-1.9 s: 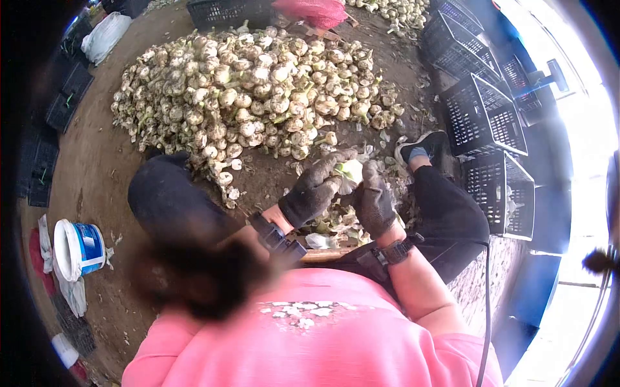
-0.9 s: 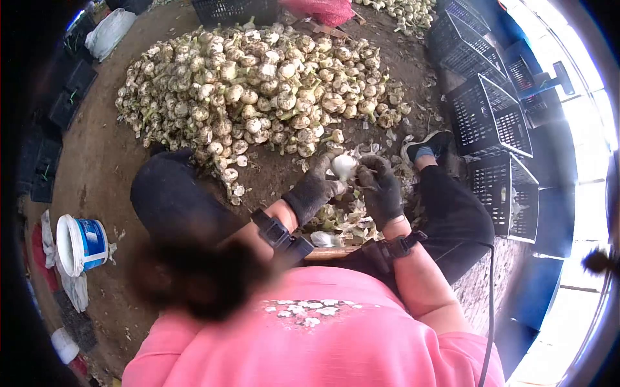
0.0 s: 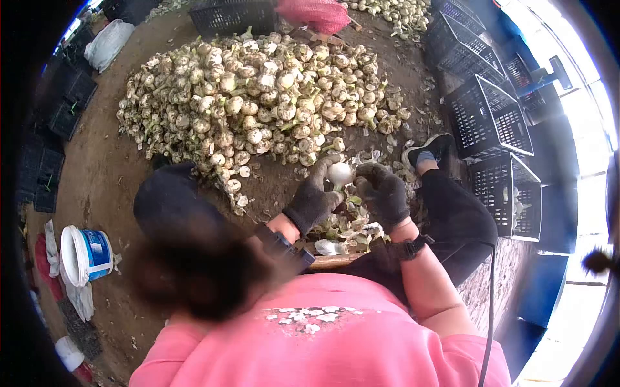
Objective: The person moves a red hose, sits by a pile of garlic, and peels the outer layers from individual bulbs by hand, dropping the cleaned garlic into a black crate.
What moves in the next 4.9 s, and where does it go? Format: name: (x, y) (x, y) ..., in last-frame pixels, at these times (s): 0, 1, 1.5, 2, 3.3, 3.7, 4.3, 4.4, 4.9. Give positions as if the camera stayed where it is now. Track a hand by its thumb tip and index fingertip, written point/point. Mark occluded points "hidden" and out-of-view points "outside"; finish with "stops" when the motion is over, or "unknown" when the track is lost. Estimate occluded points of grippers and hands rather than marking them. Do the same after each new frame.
garlic bulb: (340, 174) (330, 161) (339, 162) (345, 176) (351, 195) (414, 152) hidden hidden hidden
left hand: (334, 195)/(338, 159) (326, 182)/(327, 148) (331, 179)/(341, 150) (339, 192)/(355, 177) (337, 205)/(350, 193) (345, 194)/(354, 192) (327, 184)/(331, 177) (324, 178)/(327, 172) (319, 147)/(318, 140)
right hand: (357, 179)/(359, 171) (346, 160)/(348, 158) (359, 152)/(361, 150) (359, 142)/(362, 142) (364, 128)/(359, 136) (410, 152)/(405, 135) (324, 101)/(343, 111) (321, 114)/(341, 112) (334, 172)/(341, 132)

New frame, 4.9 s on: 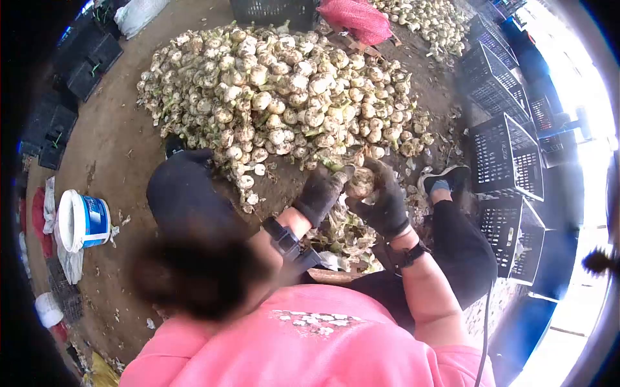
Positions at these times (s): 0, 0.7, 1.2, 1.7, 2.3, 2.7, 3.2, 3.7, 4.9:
garlic bulb: (360, 182) (373, 207) (383, 213) (365, 194) (359, 186) (363, 190) (359, 185) (381, 199) (354, 191)
left hand: (345, 165)/(344, 157) (355, 200)/(370, 199) (324, 222)/(322, 211) (360, 209)/(365, 178) (348, 203)/(349, 163) (350, 200)/(355, 166) (346, 197)/(347, 163) (356, 201)/(370, 196) (344, 190)/(352, 164)
right hand: (356, 194)/(372, 156) (388, 189)/(367, 185) (377, 215)/(380, 192) (372, 204)/(374, 186) (376, 193)/(368, 202) (375, 196)/(369, 201) (374, 194)/(371, 200) (383, 190)/(389, 174) (369, 200)/(377, 180)

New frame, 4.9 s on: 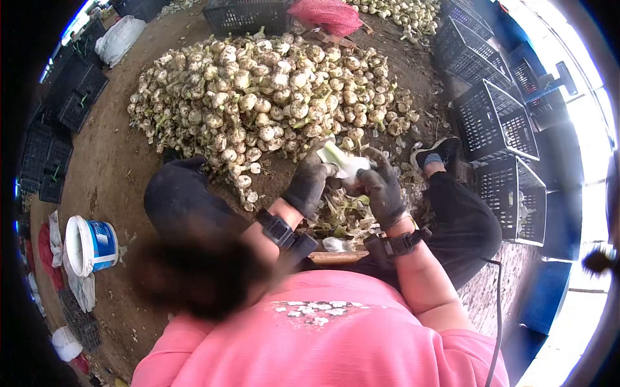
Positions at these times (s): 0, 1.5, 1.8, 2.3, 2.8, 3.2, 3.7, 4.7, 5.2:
garlic bulb: (343, 164) (357, 174) (336, 163) (351, 167) (354, 168) (351, 171) (358, 186) (454, 155) hidden
left hand: (333, 165)/(337, 141) (359, 193)/(355, 192) (344, 181)/(344, 183) (353, 186)/(354, 191) (351, 189)/(365, 189) (348, 182)/(354, 170) (355, 205)/(365, 196) (358, 214)/(361, 209) (325, 175)/(326, 174)
right hand: (357, 170)/(363, 151) (368, 155)/(368, 153) (360, 164)/(360, 158) (363, 163)/(369, 159) (381, 173)/(391, 184) (367, 173)/(359, 153) (369, 170)/(369, 163) (465, 159)/(461, 148) (308, 119)/(326, 106)

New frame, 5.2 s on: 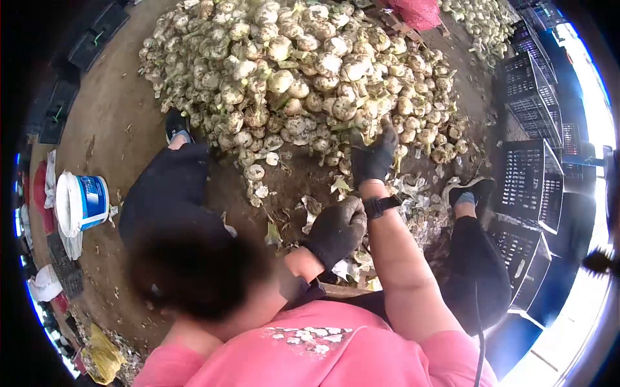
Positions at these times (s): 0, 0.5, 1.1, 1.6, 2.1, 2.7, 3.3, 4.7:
garlic bulb: hidden (365, 117) (411, 235) (401, 230) (400, 237) (396, 232) (414, 250) (406, 261)
left hand: (358, 216)/(360, 213) (342, 185)/(336, 155) (405, 239)/(421, 228) (392, 216)/(396, 207) (392, 219)/(398, 205) (395, 245)/(415, 226) (358, 227)/(361, 217) (390, 268)/(423, 240)
right hand: (355, 129)/(383, 119) (377, 123)/(378, 113) (446, 238)/(453, 206) (389, 242)/(420, 200) (390, 249)/(416, 207) (411, 222)/(405, 207) (443, 238)/(419, 223) (428, 206)/(427, 199)

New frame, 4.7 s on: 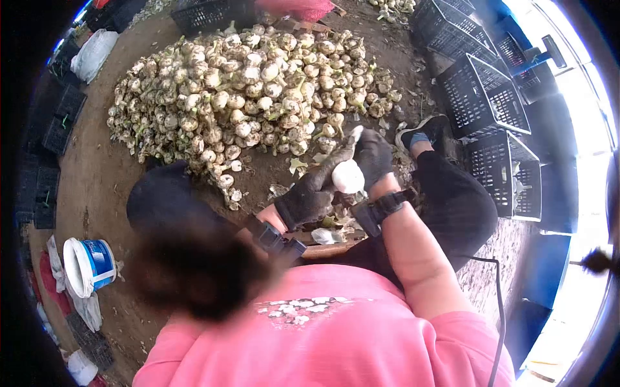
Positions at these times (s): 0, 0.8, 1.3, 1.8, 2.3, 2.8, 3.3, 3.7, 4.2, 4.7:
garlic bulb: (348, 177) (472, 135) hidden hidden hidden hidden hidden hidden hidden hidden
garlic bulb: hidden hidden hidden hidden (325, 148) (322, 158) stops
left hand: (338, 190)/(352, 153) (319, 195)/(327, 177) (324, 174)/(324, 160) (312, 160)/(300, 136) (316, 149)/(328, 147) (306, 153)/(310, 147) (313, 159)/(327, 146) (314, 180)/(309, 168) (327, 174)/(324, 138) (323, 175)/(324, 144)
right hand: (356, 134)/(353, 130) (468, 131)/(466, 125) (339, 124)/(337, 116) (327, 127)/(328, 122) (317, 156)/(322, 130) (311, 166)/(319, 137) (327, 152)/(317, 140) (340, 138)/(325, 137) (336, 147)/(340, 150) (346, 154)/(349, 156)

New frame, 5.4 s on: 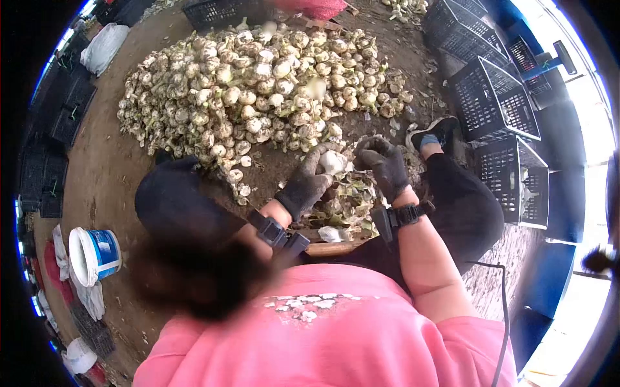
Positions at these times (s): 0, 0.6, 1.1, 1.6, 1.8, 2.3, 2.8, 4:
garlic bulb: (334, 163) (354, 167) (401, 154) hidden hidden hidden hidden hidden
garlic bulb: hidden hidden hidden hidden hidden hidden (377, 173) (364, 162)
left hand: (330, 178)/(338, 145) (342, 182)/(353, 150) (334, 189)/(341, 165) (338, 189)/(343, 171) (329, 179)/(328, 162) (316, 170)/(312, 156) (362, 149)/(361, 147) (351, 166)/(364, 144)
right hand: (362, 149)/(358, 147) (358, 155)/(362, 150) (398, 144)/(396, 136) (494, 112)/(493, 115) (379, 95)/(380, 91) (349, 102)/(361, 97) (374, 177)/(367, 153) (372, 143)/(358, 146)

